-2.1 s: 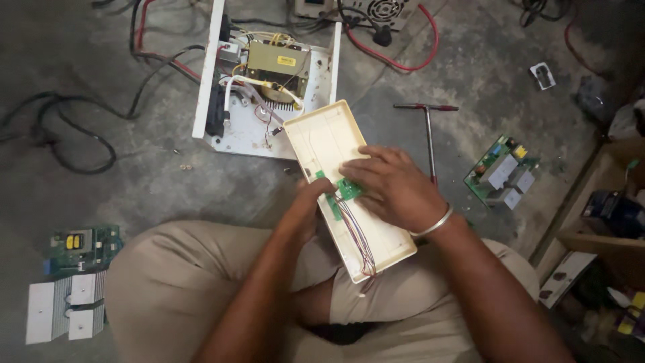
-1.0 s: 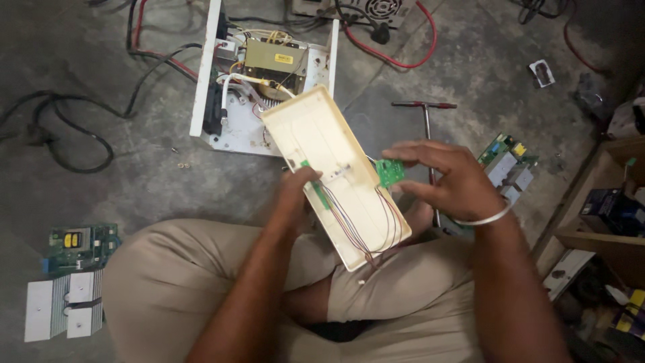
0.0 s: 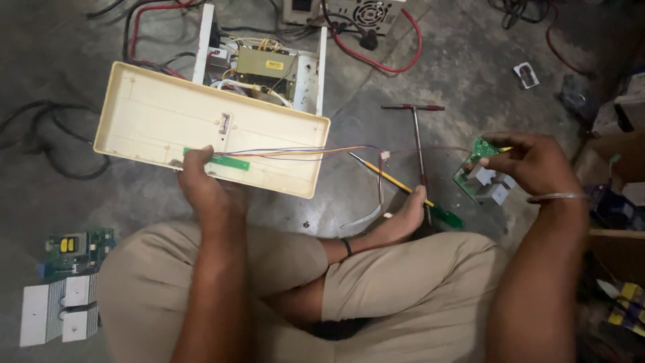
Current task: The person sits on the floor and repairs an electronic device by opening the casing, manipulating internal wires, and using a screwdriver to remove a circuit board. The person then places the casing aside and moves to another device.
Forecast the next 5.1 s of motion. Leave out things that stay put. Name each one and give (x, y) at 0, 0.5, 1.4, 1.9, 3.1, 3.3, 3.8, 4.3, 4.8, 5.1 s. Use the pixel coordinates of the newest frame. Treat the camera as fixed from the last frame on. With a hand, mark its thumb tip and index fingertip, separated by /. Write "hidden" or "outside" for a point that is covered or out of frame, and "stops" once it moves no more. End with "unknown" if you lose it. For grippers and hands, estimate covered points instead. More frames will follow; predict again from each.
cream plastic cover panel: (213, 130) (236, 134) (217, 133) (226, 135) (232, 136) (234, 135) (234, 137) (235, 138) (235, 139) (244, 134)
small green circuit board: (484, 150) (398, 173) (412, 150) (405, 144) (405, 146) (404, 144) (422, 126) (426, 121) (421, 126) (409, 146)
small clear plastic insert: (225, 123) (245, 127) (226, 124) (234, 125) (241, 128) (244, 128) (243, 129) (245, 131) (245, 131) (258, 131)
left hand: (207, 151)/(201, 127) (226, 151)/(224, 132) (210, 150)/(211, 131) (216, 150)/(219, 134) (222, 150)/(226, 138) (224, 150)/(227, 139) (224, 153)/(229, 139) (226, 153)/(230, 141) (226, 155)/(229, 140) (252, 158)/(254, 156)
right hand: (486, 164)/(486, 140) (410, 189)/(399, 168) (410, 148)/(410, 154) (416, 147)/(408, 141) (412, 146)/(407, 145) (413, 142)/(409, 146) (432, 118)/(424, 114) (429, 122)/(423, 110) (422, 130)/(417, 115) (407, 155)/(406, 142)

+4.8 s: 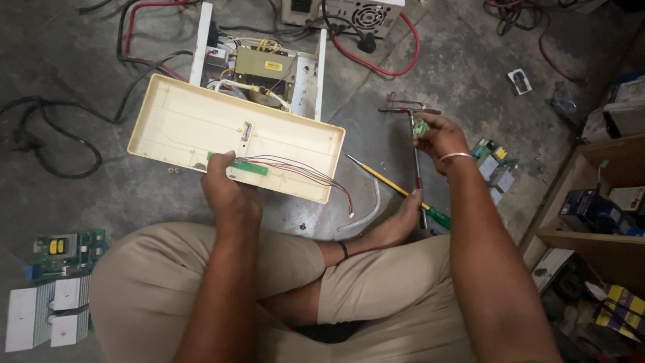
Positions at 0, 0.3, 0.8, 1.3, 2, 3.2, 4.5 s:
cream plastic cover panel: (237, 139) (245, 134) (299, 159) (310, 165) (310, 166) (301, 162) (298, 162)
small green circuit board: (420, 129) (408, 148) (400, 146) stops
small clear plastic insert: (247, 131) (260, 131) (308, 153) (320, 159) (318, 162) (523, 177) hidden
left hand: (227, 155)/(231, 140) (254, 159)/(255, 156) (290, 164)/(292, 151) (300, 171)/(306, 160) (300, 171)/(309, 160) (294, 166)/(297, 154) (296, 169)/(292, 151)
right hand: (421, 132)/(416, 118) (405, 158)/(404, 145) (378, 115)/(377, 103) (334, 156)/(327, 145) (332, 166)/(326, 154) (517, 173)/(523, 161) (502, 203)/(506, 205)

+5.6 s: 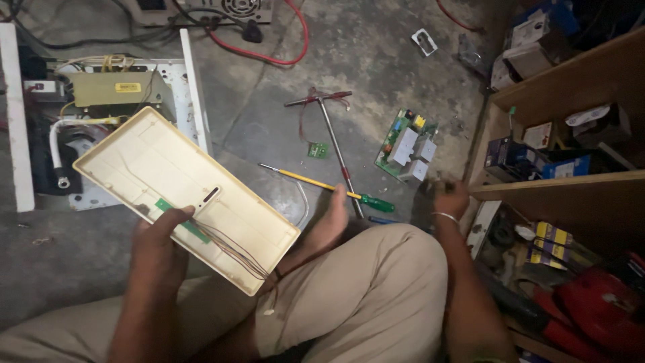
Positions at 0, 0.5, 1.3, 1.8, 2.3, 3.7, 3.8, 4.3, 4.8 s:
cream plastic cover panel: (188, 200) (189, 202) (187, 200) (177, 201) (110, 209) (267, 93) (228, 113) (185, 151) (145, 169)
left hand: (185, 211)/(183, 191) (187, 211)/(187, 191) (184, 209)/(184, 190) (182, 203)/(188, 186) (121, 192)/(142, 167) (132, 201)/(139, 192) (156, 193)/(174, 184) (207, 214)/(207, 184) (219, 237)/(230, 204)
right hand: (438, 181)/(446, 178) (402, 196)/(407, 192) (401, 193)/(408, 189) (424, 174)/(430, 162) (272, 185)/(272, 152) (332, 145)/(326, 153) (308, 152)/(307, 162) (281, 169)/(276, 178) (272, 180)/(273, 184)

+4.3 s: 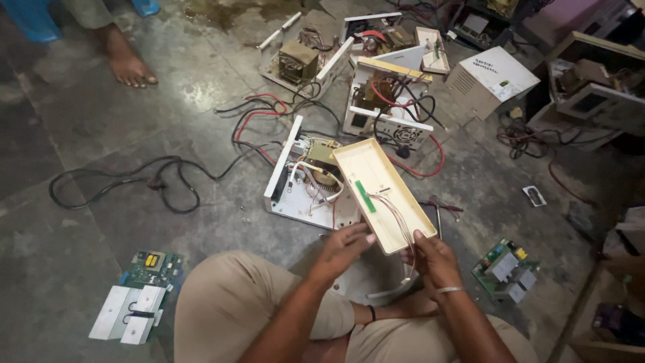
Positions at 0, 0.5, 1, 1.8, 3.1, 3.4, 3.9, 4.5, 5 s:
cream plastic cover panel: (384, 196) (380, 195) (399, 194) (383, 156) (316, 63) stops
white inverter chassis with yellow-labelled transformer: (314, 179) (314, 179) (314, 179) (313, 182) (336, 183) (332, 181) (319, 175) (256, 119) (230, 106)
left hand: (371, 240)/(365, 225) (380, 255)/(387, 239) (355, 235)/(351, 215) (280, 179)/(267, 173) (253, 180)/(253, 191) (254, 183)/(274, 187) (244, 171)/(241, 186) (228, 166)/(222, 170) (252, 165)/(254, 163)
right hand: (418, 233)/(408, 240) (410, 238)/(406, 242) (432, 235)/(423, 237) (400, 202)/(396, 202) (368, 188)/(374, 174) (356, 222)/(355, 213) (330, 225)/(334, 208) (250, 163)/(262, 150) (329, 199)/(330, 186)

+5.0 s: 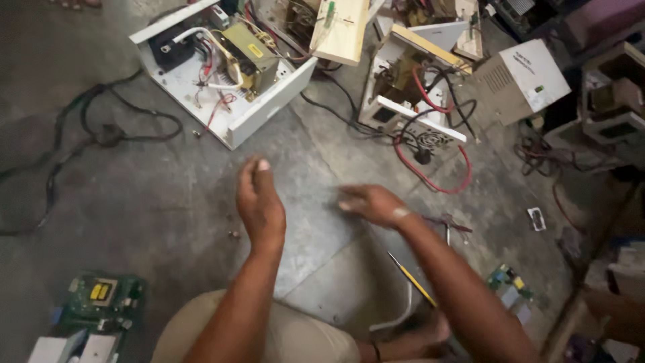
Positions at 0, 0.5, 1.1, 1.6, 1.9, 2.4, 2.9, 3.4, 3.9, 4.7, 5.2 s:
yellow screwdriver with green handle: (418, 285) (418, 285) (418, 285) (418, 285) (418, 285) (418, 285) (418, 285) (470, 299) (500, 329) stops
T-handle socket wrench: (447, 234) (447, 234) (447, 234) (447, 234) (447, 234) (447, 234) (447, 234) (464, 287) (475, 263) stops
short white cable piece: (405, 316) (405, 316) (405, 316) (405, 316) (405, 316) (414, 311) (457, 294) (498, 277) stops
left hand: (264, 166)/(264, 160) (336, 243)/(330, 230) (343, 238)/(331, 222) (340, 237)/(328, 221) (344, 237)/(331, 221) (343, 237)/(329, 222) (345, 236)/(331, 221) (345, 235)/(331, 220) (344, 237)/(330, 222) (345, 238)/(332, 222) (343, 231)/(331, 215)
right hand: (345, 208)/(344, 190) (456, 278)/(453, 269) (440, 276)/(436, 273) (468, 289)/(473, 283) (465, 291)/(470, 282) (435, 285)/(440, 281) (456, 270)/(464, 258) (459, 256)/(456, 243) (457, 254)/(457, 247) (295, 299)/(299, 289) (293, 288)/(292, 280)

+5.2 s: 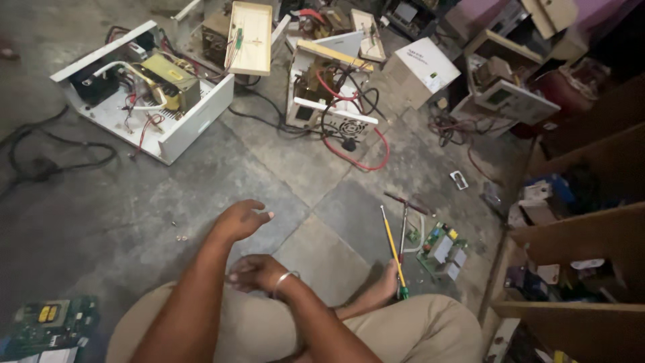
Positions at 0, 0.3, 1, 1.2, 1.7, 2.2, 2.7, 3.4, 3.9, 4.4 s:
inverter chassis with fan grille and red cable: (329, 91) (329, 91) (329, 91) (329, 91) (329, 91) (326, 77) (324, 67) (393, 94) (403, 95) (403, 95)
black power cord: (262, 111) (262, 111) (262, 111) (262, 111) (262, 111) (262, 111) (262, 111) (334, 145) (365, 155) (383, 134)
left hand: (270, 216)/(260, 207) (267, 228)/(267, 220) (339, 306)/(313, 294) (338, 320)/(309, 304) (349, 302)/(340, 287) (341, 277)/(334, 273) (317, 275)/(310, 274) (297, 208)/(293, 199) (311, 160)/(301, 140) (311, 161)/(298, 147)
right hand: (233, 278)/(233, 273) (298, 275)/(304, 269) (502, 262)/(497, 237) (545, 248)/(536, 218) (339, 186)/(337, 172) (290, 106)/(294, 103) (292, 109)/(298, 97) (388, 140)/(390, 132) (377, 160)/(376, 152) (361, 154)/(364, 139)

